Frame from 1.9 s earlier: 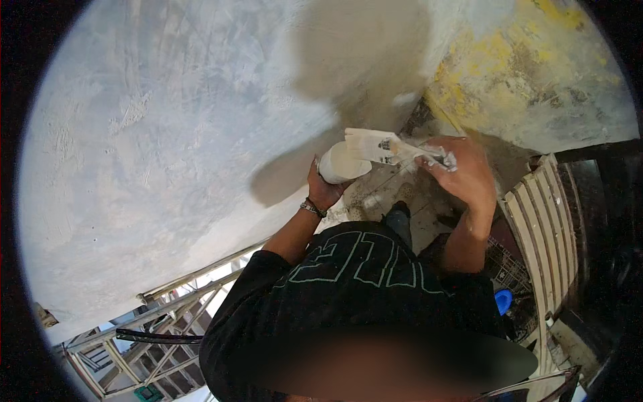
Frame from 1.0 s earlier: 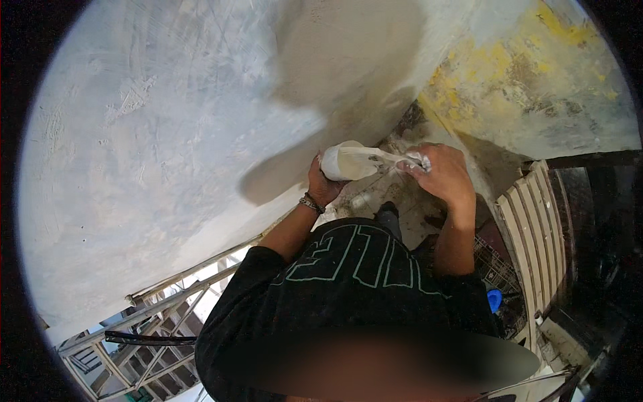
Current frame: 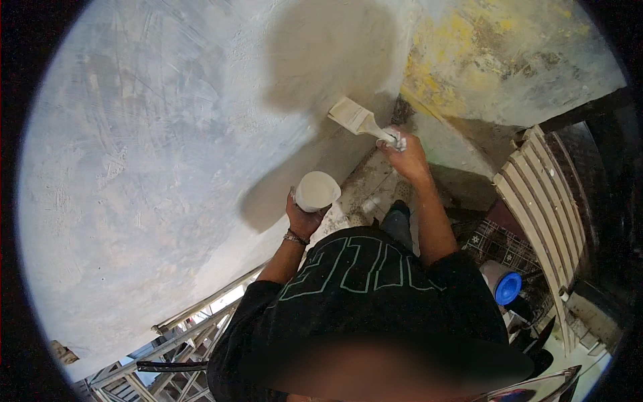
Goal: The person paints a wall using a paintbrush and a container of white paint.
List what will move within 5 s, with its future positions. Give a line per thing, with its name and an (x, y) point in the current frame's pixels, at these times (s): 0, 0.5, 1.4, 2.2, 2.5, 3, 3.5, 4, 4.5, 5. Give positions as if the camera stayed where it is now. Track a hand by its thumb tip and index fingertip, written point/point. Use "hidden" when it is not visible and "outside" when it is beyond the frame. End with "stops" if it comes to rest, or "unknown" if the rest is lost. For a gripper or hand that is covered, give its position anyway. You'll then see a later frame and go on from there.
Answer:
wide paintbrush with red-tipped handle: (367, 124) (365, 115) (371, 114) (368, 142) (352, 127) (342, 130) (379, 108) (368, 115) (364, 109) (360, 144)
left hand: (290, 188)/(314, 178) (286, 193)/(309, 184) (301, 198)/(311, 185) (289, 192)/(313, 183) (288, 194)/(312, 184) (288, 196)/(311, 186) (286, 193)/(311, 185) (288, 190)/(312, 183) (292, 189)/(316, 180) (294, 186)/(318, 179)
right hand: (382, 143)/(385, 133) (384, 132)/(388, 120) (384, 128)/(389, 119) (381, 152)/(388, 146) (371, 144)/(373, 135) (364, 149)/(366, 137) (388, 117)/(393, 112) (375, 132)/(378, 126) (381, 123)/(386, 115) (372, 162)/(379, 153)

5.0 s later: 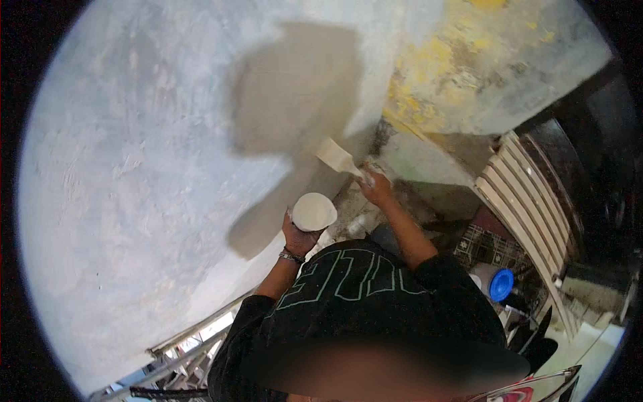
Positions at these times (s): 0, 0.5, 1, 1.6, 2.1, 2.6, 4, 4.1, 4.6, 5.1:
white plastic paint container: (313, 213) (314, 206) (307, 208) (310, 214) (308, 217) (326, 197) (461, 93) (459, 94) (485, 94) (527, 60)
wide paintbrush with red-tipped handle: (347, 164) (342, 114) (347, 155) (351, 156) (326, 171) (374, 171) (548, 86) (548, 89) (536, 84) (590, 80)
left hand: (286, 205)/(309, 198) (287, 204)/(310, 190) (286, 206)/(306, 192) (299, 210)/(311, 199) (287, 212)/(304, 201) (302, 189)/(324, 182) (429, 75)/(460, 79) (430, 76)/(461, 81) (458, 69)/(487, 75) (496, 35)/(522, 47)
right hand: (359, 180)/(365, 171) (366, 135)/(365, 127) (360, 164)/(365, 158) (360, 169)/(364, 163) (337, 179)/(340, 169) (381, 183)/(388, 180) (574, 84)/(573, 94) (576, 85)/(570, 96) (540, 73)/(544, 86) (604, 102)/(599, 90)

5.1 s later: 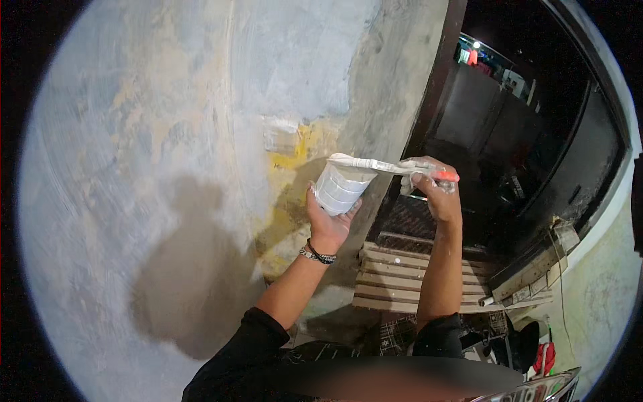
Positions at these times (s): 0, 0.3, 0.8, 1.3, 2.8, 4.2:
white plastic paint container: (343, 185) (348, 178) (316, 232) (309, 229) (303, 230) (312, 231)
wide paintbrush with red-tipped handle: (392, 168) (409, 114) (411, 94) outside outside outside
left hand: (309, 183)/(336, 175) (313, 177)/(340, 170) (286, 232)/(310, 224) (280, 230)/(303, 221) (275, 231)/(297, 222) (284, 231)/(307, 222)
right hand: (412, 174)/(405, 165) (432, 120)/(428, 111) (432, 91)/(429, 89) unknown

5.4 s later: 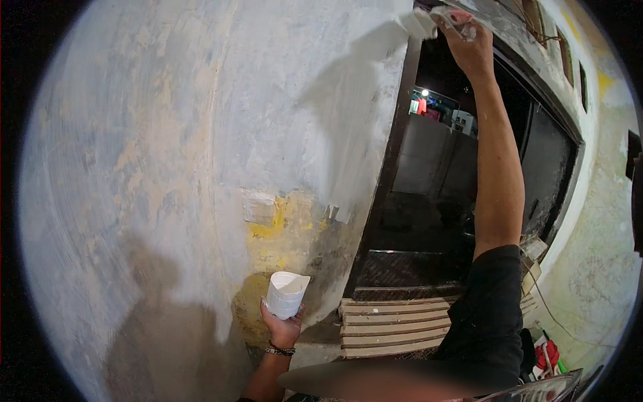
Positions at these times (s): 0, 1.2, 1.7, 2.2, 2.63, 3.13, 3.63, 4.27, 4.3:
white plastic paint container: (286, 294) (279, 295) (284, 296) (291, 298) (300, 295) (308, 288) (317, 281) stops
wide paintbrush with red-tipped handle: (430, 22) (350, 131) (365, 184) (415, 82) (332, 261) (327, 274) (355, 269) (352, 239) (351, 234)
left hand: (260, 297)/(279, 287) (252, 301)/(270, 290) (258, 298)/(275, 290) (277, 306)/(285, 293) (270, 296)/(293, 284) unknown
right hand: (440, 19)/(443, 15) (349, 138)/(339, 119) (376, 210)/(366, 188) (428, 101)/(430, 92) (345, 253)/(347, 251) (330, 271)/(332, 269) (367, 274)/(364, 267) (376, 255)/(368, 247) (375, 249)/(366, 240)

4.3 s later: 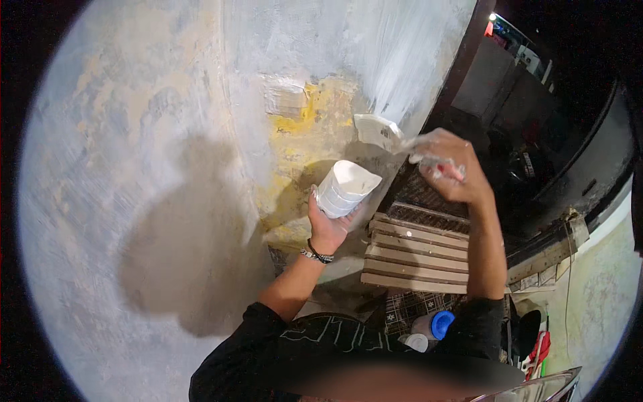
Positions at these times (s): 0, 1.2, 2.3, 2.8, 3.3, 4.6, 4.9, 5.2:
white plastic paint container: (347, 188) (311, 207) (305, 212) stops
wide paintbrush with red-tipped handle: (400, 143) (364, 46) (376, 115) (356, 188) (382, 107) (413, 145) (521, 9) (491, 8)
left hand: (311, 186)/(339, 177) (280, 212)/(302, 199) (275, 217)/(297, 204) (275, 215)/(297, 202) (272, 215)/(295, 202) (272, 213)/(290, 202) (276, 212)/(296, 200) (276, 212)/(296, 201)
right hand: (428, 168)/(418, 154) (379, 60)/(374, 50) (389, 124)/(387, 119) (374, 201)/(362, 189) (402, 150)/(394, 131) (436, 183)/(425, 162) (542, 36)/(534, 18) (500, 46)/(497, 21)

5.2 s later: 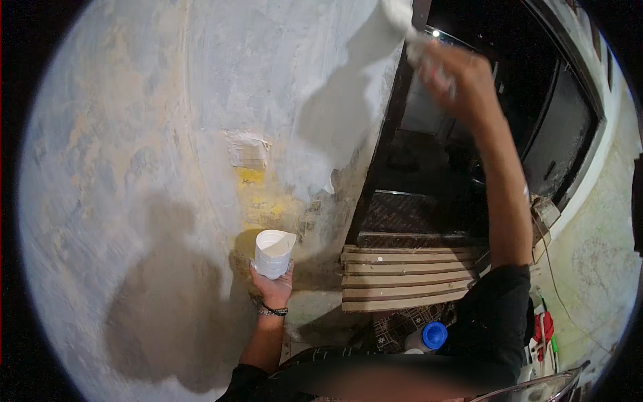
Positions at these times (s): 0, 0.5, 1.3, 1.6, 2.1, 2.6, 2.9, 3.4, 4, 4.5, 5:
white plastic paint container: (273, 253) (275, 255) (273, 252) (270, 251) (268, 252) (261, 251) (262, 252) (247, 251) (251, 254) (257, 259) (259, 262)
wide paintbrush with red-tipped handle: (412, 35) (362, 215) (456, 16) (448, 40) (405, 58) outside (447, 10) outside (469, 60) (410, 133) (425, 124)
left hand: (247, 260)/(265, 248) (250, 260)/(268, 249) (247, 257)/(264, 245) (244, 256)/(260, 244) (242, 257)/(258, 244) (235, 257)/(252, 243) (235, 259)/(252, 244) (221, 259)/(238, 242) (233, 257)/(246, 242) (240, 259)/(257, 245) (241, 262)/(258, 250)
right hand: (425, 68)/(418, 46) (378, 235)/(374, 223) (452, 17)/(452, 13) (450, 61)/(452, 44) (409, 87)/(409, 64) (470, 4)/outside (458, 14)/(452, 11) outside (486, 87)/(476, 75) (416, 156)/(418, 142) (438, 141)/(434, 131)

